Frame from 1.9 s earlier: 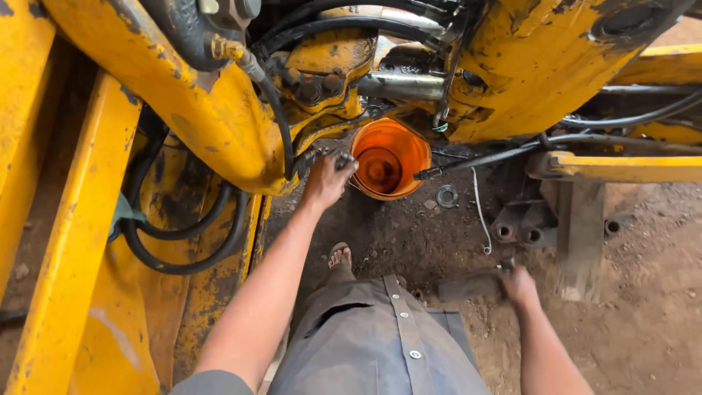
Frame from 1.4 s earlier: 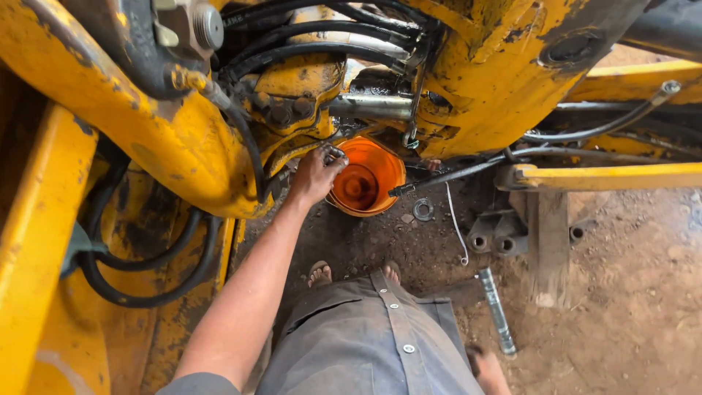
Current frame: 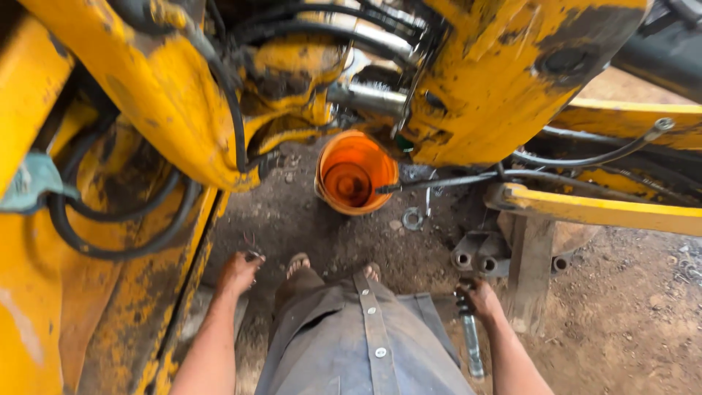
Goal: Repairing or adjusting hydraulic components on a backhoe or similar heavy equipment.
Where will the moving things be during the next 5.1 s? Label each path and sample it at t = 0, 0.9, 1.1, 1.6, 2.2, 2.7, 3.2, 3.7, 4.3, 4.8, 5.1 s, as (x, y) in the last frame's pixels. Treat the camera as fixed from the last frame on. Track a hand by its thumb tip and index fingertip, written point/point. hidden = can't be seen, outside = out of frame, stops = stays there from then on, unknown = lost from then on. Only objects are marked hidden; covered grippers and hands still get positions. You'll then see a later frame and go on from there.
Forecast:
pair of black hydraulic hoses: (318, 24) outside outside outside (333, 5) (331, 15) (339, 5) (335, 7) (336, 22) (308, 35) (309, 35)
left hand: (265, 257)/(260, 262) (377, 6)/outside outside (367, 18)/outside (361, 31)/(356, 6) (361, 27)/(362, 13) (361, 32)/(354, 7) (349, 28)/outside (343, 34)/(352, 4) (343, 46)/(342, 46) (347, 39)/(349, 43)
right hand: (457, 284)/(457, 279) (461, 353)/(460, 352) (468, 365)/(467, 363) (448, 356)/(451, 354) (422, 352)/(425, 349) (412, 238)/(420, 236) (400, 37)/(400, 12) (404, 34)/(402, 30) (397, 54)/(400, 44) (399, 56)/(403, 52) (395, 59)/(402, 54)

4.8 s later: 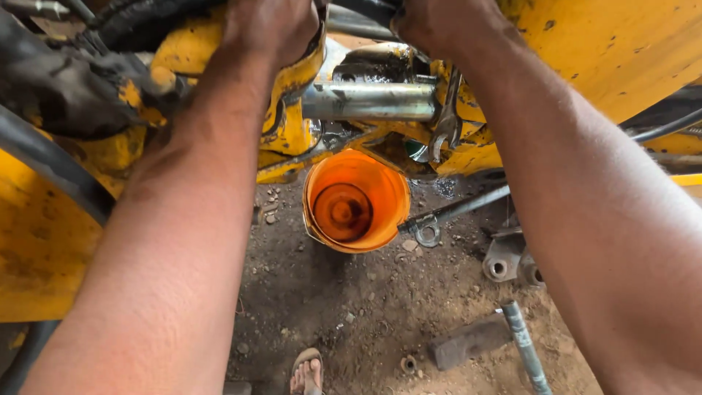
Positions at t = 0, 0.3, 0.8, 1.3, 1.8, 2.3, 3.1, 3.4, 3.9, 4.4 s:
pair of black hydraulic hoses: (219, 5) (220, 4) outside outside outside outside outside outside outside outside
left hand: (292, 17)/(291, 18) (296, 4)/(301, 10) outside outside outside outside outside outside outside outside
right hand: (400, 22)/(405, 13) (394, 29)/(404, 18) (399, 23)/outside (411, 20)/outside outside outside outside outside (375, 8)/outside (371, 3)/outside

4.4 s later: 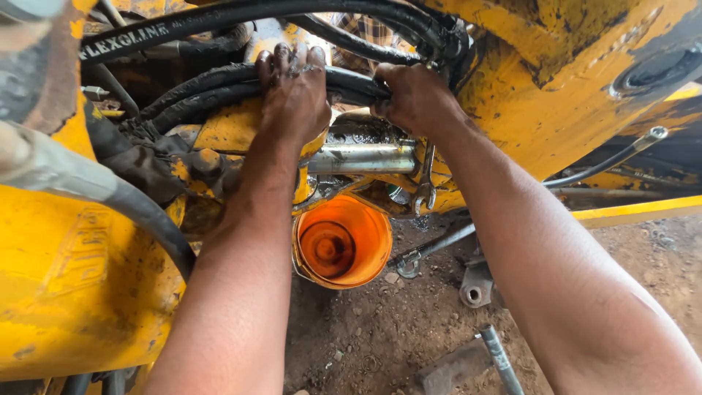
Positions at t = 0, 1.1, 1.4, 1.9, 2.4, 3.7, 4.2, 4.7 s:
pair of black hydraulic hoses: (285, 79) (271, 100) (276, 103) (280, 105) (271, 104) (335, 137) (354, 171) (342, 138)
left hand: (311, 94)/(310, 53) (336, 137)/(344, 103) (340, 143)/(352, 110) (327, 145)/(325, 101) (333, 152)/(315, 97) unknown
right hand: (373, 111)/(377, 88) (363, 178)/(375, 157) (356, 177)/(364, 163) (362, 174)/(354, 164) (361, 185)/(353, 170) (354, 176)/(367, 151) (349, 186)/(355, 177) (361, 181)/(355, 167)

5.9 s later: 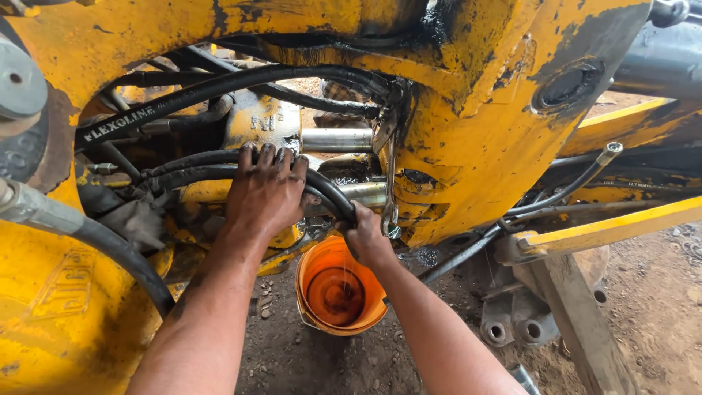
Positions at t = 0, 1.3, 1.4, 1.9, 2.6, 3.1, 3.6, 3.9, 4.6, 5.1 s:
left hand: (296, 194)/(300, 158) (313, 196)/(301, 158) (315, 195)/(300, 156) (300, 185)/(301, 157) (296, 182)/(298, 154) (297, 182)/(296, 156) (299, 184)/(302, 158) (301, 183)/(301, 156) stops

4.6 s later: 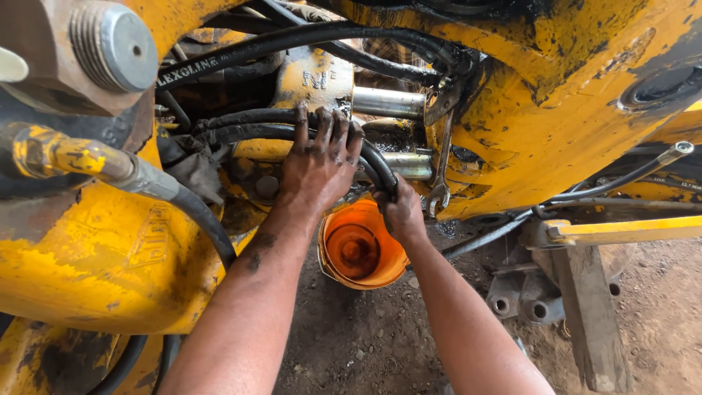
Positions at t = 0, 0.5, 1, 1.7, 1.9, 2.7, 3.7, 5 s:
left hand: (350, 153)/(356, 124) (354, 155)/(355, 124) (349, 150)/(356, 126) (348, 160)/(373, 137) (352, 163)/(371, 137) (356, 159)/(373, 134) (356, 164)/(380, 149) (356, 162)/(383, 143)
right hand: (376, 193)/(376, 182) (377, 192)/(374, 178) (377, 193)/(375, 183) (380, 193)/(376, 178) (377, 193)/(375, 181) (381, 192)/(375, 180) (398, 195)/(395, 169) (397, 65)/(404, 77)

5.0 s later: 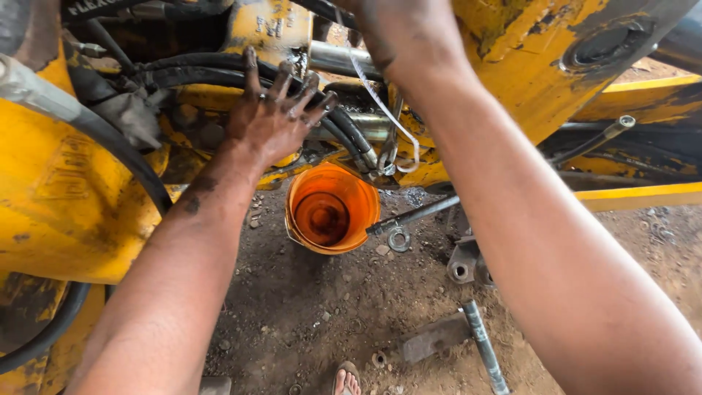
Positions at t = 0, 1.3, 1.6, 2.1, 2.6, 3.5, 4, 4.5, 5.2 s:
pair of black hydraulic hoses: (269, 79) (280, 80) (277, 84) (277, 72) (270, 76) (288, 85) (287, 83) (283, 83) (279, 75)
thin white plastic strip: (378, 101) (388, 272) (423, 246) (421, 171) (417, 153) (394, 223) (384, 222) (354, 232) (326, 225)
left hand: (305, 114)/(335, 95) (305, 113)/(335, 92) (320, 109)/(333, 80) (324, 95)/(333, 75) (351, 138)/(339, 129) (369, 148)/(372, 162) (360, 157)/(365, 165) (358, 161)/(367, 171) (351, 179)/(355, 197)
right hand: outside/(344, 9) (434, 308)/(424, 304) (430, 205)/(424, 201) (383, 117)/(373, 121) (368, 124)/(365, 127) (388, 161)/(377, 156) (397, 164)/(386, 139) (400, 194)/(398, 181) (389, 179)/(387, 172)

